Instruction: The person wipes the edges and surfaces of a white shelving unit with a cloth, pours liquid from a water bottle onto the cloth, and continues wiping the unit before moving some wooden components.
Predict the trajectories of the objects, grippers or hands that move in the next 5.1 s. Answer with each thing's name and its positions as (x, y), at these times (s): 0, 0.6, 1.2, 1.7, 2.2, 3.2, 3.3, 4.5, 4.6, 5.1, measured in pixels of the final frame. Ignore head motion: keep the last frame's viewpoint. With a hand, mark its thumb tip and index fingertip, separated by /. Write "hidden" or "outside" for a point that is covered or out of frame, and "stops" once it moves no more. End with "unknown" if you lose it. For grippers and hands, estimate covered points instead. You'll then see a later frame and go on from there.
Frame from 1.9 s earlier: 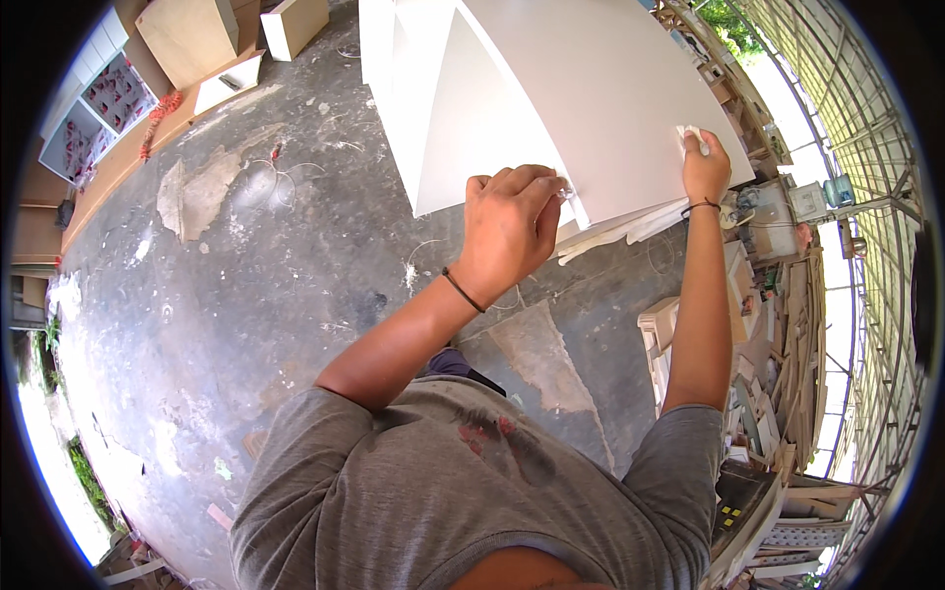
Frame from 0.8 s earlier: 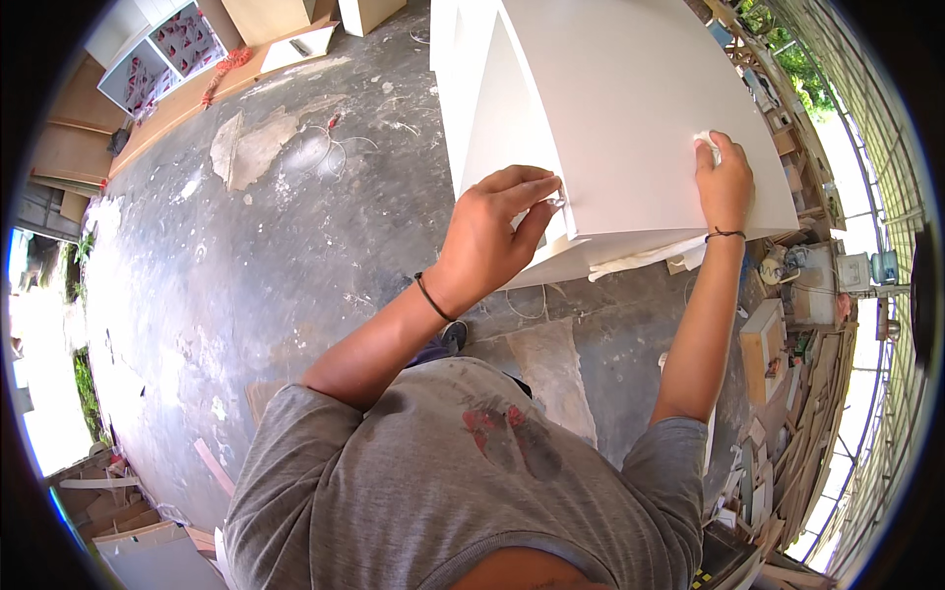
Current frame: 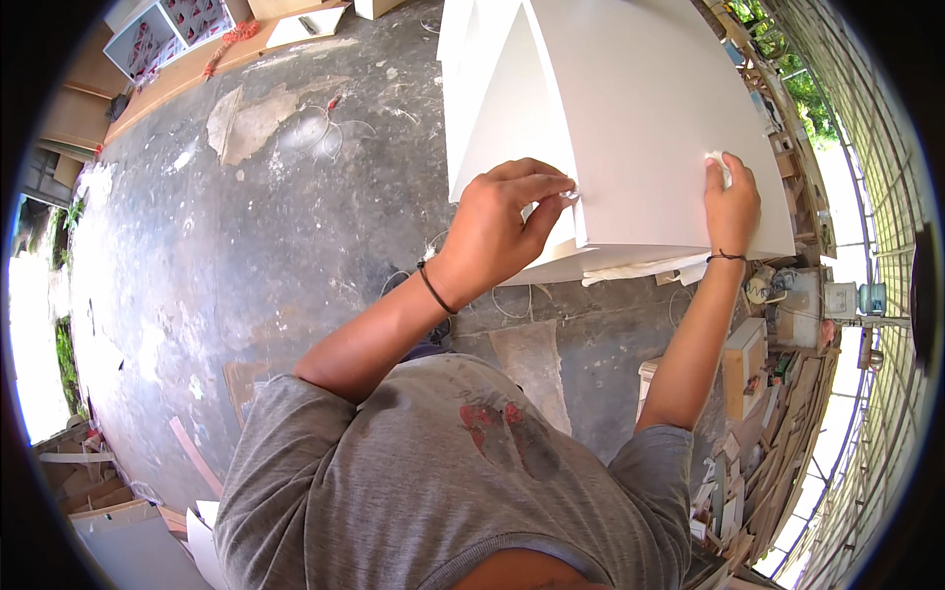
small white wad: (570, 195) (568, 183) (561, 187) (560, 210) (558, 180) (549, 196) (548, 197) (564, 227) (556, 204) (553, 201)
left hand: (558, 199)/(567, 187) (553, 194)/(563, 183) (552, 193)/(561, 185) (551, 216)/(564, 197) (551, 188)/(554, 180) (552, 201)/(550, 199) (552, 205)/(548, 202) (567, 224)/(571, 212) (561, 213)/(562, 199) (557, 210)/(557, 198)

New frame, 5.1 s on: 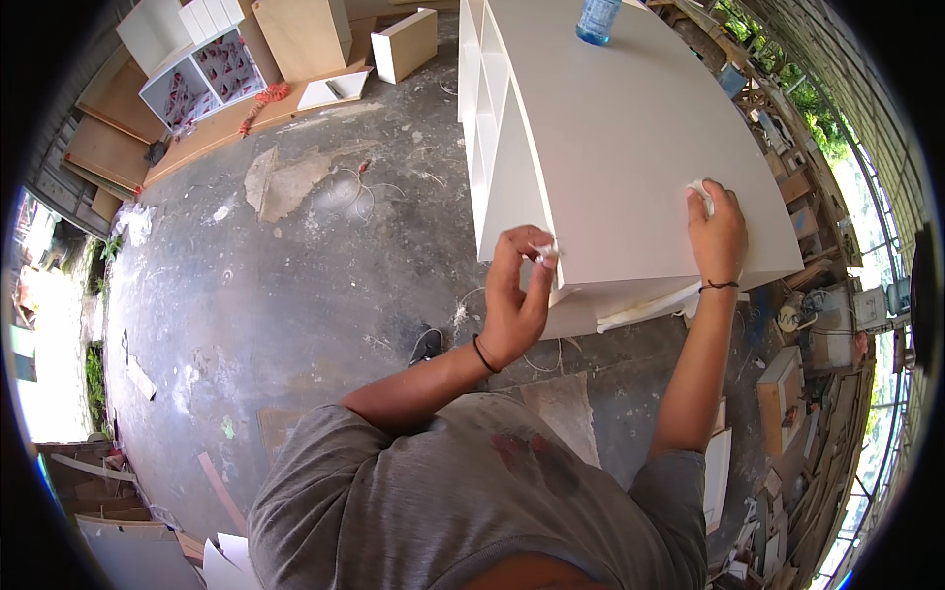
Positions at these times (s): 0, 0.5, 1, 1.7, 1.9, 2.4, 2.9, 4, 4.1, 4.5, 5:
white wiping cloth: (700, 192) (708, 194) (710, 194) (712, 198) (709, 198) (584, 234) (612, 243) (651, 311) (649, 329) (573, 340) (434, 282)
small white wad: (545, 252) (559, 285) (556, 263) (567, 294) (592, 337) (435, 299) hidden hidden hidden hidden hidden
left hand: (549, 260)/(548, 249) (558, 284)/(560, 275) (561, 273)/(562, 269) (562, 297)/(569, 287) (588, 343)/(592, 334) (443, 308)/(454, 304) (301, 287)/(299, 282) (420, 148)/(426, 145) (438, 139)/(443, 131) (475, 65)/(482, 54) (583, 22)/outside
right hand: (695, 192)/(705, 183) (699, 194)/(712, 186) (703, 193)/(716, 186) (703, 196)/(715, 188) (704, 196)/(715, 188) (558, 263)/(569, 241) (601, 264)/(607, 250) (633, 306)/(650, 323) (623, 318)/(642, 337) (554, 337)/(573, 360) (416, 294)/(431, 301)

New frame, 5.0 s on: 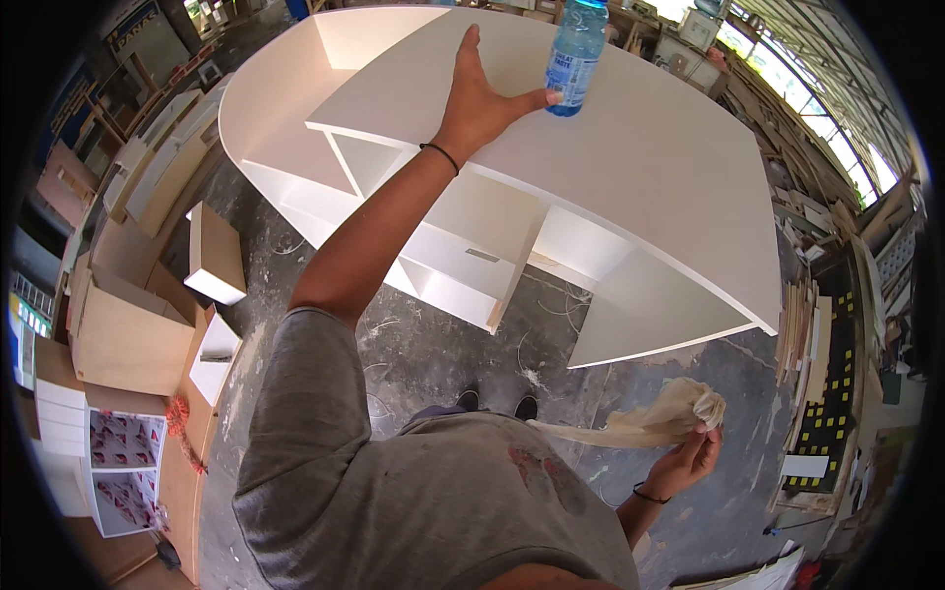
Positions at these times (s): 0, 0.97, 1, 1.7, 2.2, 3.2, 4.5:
white wiping cloth: (688, 409) (611, 331) (599, 335) (535, 357) (537, 350) (553, 330) (744, 329)
blue plastic water bottle: (576, 56) (519, 301) (507, 306) (498, 309) (494, 309) (489, 293) (472, 46)
left hand: (555, 100)/(470, 27) (517, 330)/(523, 280) (507, 333)/(513, 288) (484, 334)/(495, 312) (481, 335)/(490, 313) (486, 322)/(497, 269) (509, 64)/(489, 53)
right hand: (701, 425)/(701, 416) (647, 328)/(651, 315) (639, 321)/(640, 309) (581, 330)/(579, 311) (581, 333)/(580, 311) (579, 342)/(579, 321) (707, 294)/(738, 295)

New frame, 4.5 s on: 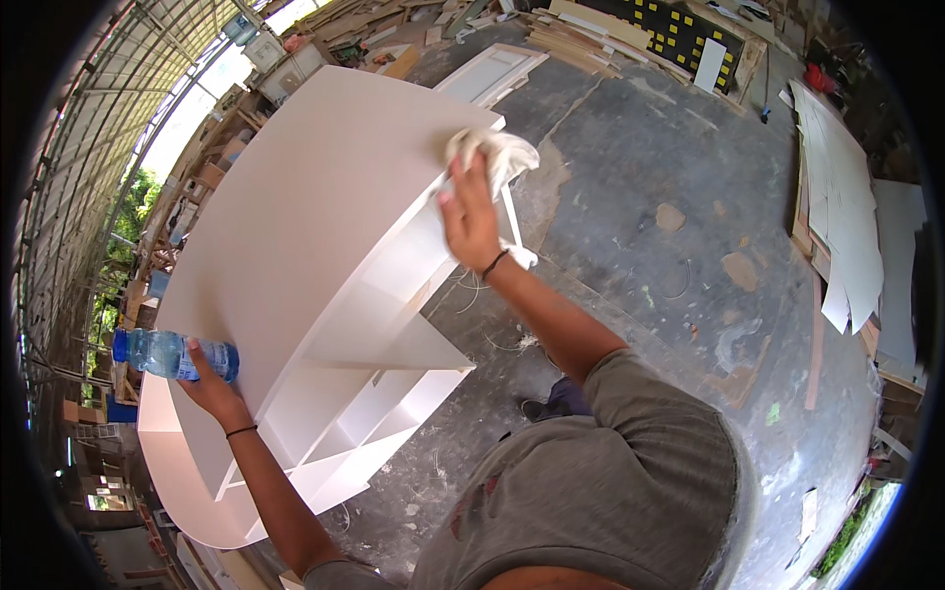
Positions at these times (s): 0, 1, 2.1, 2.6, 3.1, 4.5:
white wiping cloth: (495, 153) (458, 131) (486, 146) (515, 137) (481, 150) (456, 93)
left hand: (191, 341)/(185, 343) (205, 320)/(197, 326) (190, 336)/(182, 336) (188, 339)/(181, 341) (193, 338)/(182, 341) (193, 359)/(178, 371)
right hand: (440, 196)/(452, 155) (449, 172)/(443, 152) (442, 195)/(465, 149) (462, 171)/(479, 132) (427, 204)/(455, 154) (453, 145)/(446, 142)

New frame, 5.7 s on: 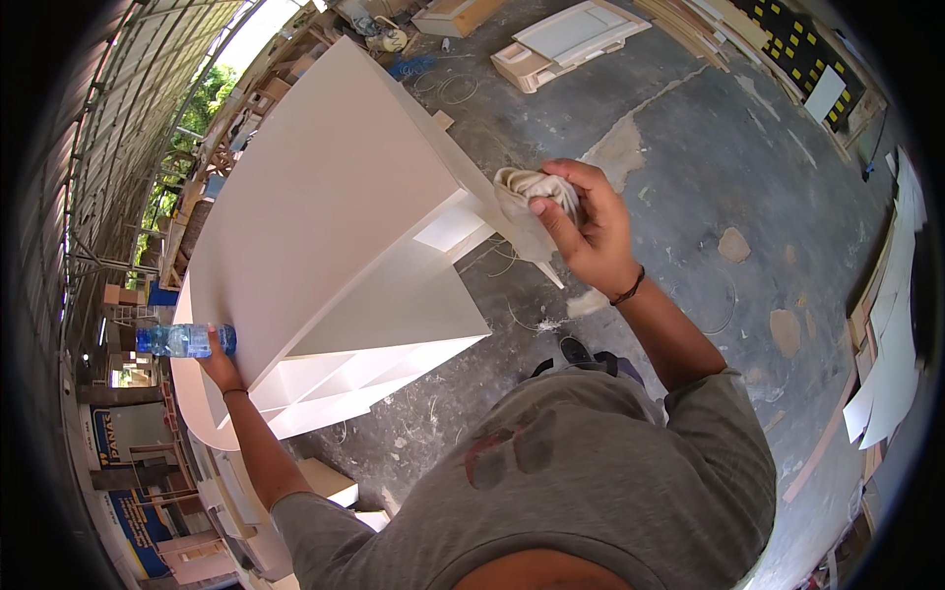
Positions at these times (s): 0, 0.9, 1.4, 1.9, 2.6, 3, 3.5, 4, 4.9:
white wiping cloth: (532, 196) (513, 191) (325, 161) hidden hidden hidden hidden hidden hidden
blue plastic water bottle: (186, 341) (186, 346) (186, 379) (186, 379) hidden hidden hidden hidden hidden
metal drawer slides: hidden hidden (384, 537) (384, 537) (384, 537) (384, 537) (384, 537) (384, 537) (403, 533)
left hand: (210, 325)/(199, 327) (227, 312)/(205, 329) (268, 351)/(232, 360) (569, 551)/(582, 552) (474, 537)/(487, 539) (468, 549)/(483, 547) (413, 588)/(427, 584) (396, 569)/(411, 570) (403, 525)/(414, 535)
right hand: (537, 203)/(535, 181) (523, 174)/(513, 156) (266, 108)/(277, 70) unknown

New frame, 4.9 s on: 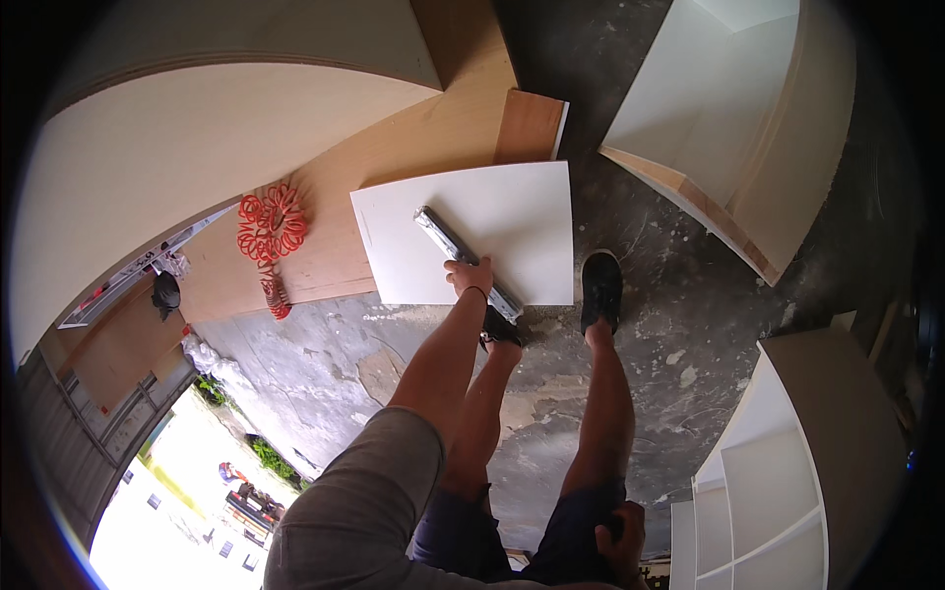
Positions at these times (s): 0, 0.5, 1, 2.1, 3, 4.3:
metal drawer slides: (467, 264) (444, 283) (79, 445) hidden hidden hidden
white rectangular panel: (470, 236) (470, 236) (470, 236) (470, 236) (473, 230) (509, 286)
wooden drawer box: (734, 130) (734, 130) (734, 130) (734, 130) (756, 145) (824, 265)
left hand: (488, 255)/(455, 267) (446, 268)/(442, 279) (81, 416)/(87, 409) unknown
right hand: (597, 526)/(615, 512) (608, 496)/(624, 480) (594, 413)/(605, 404) (726, 320)/(741, 307) (808, 203)/(856, 189) (825, 368)/(868, 337)

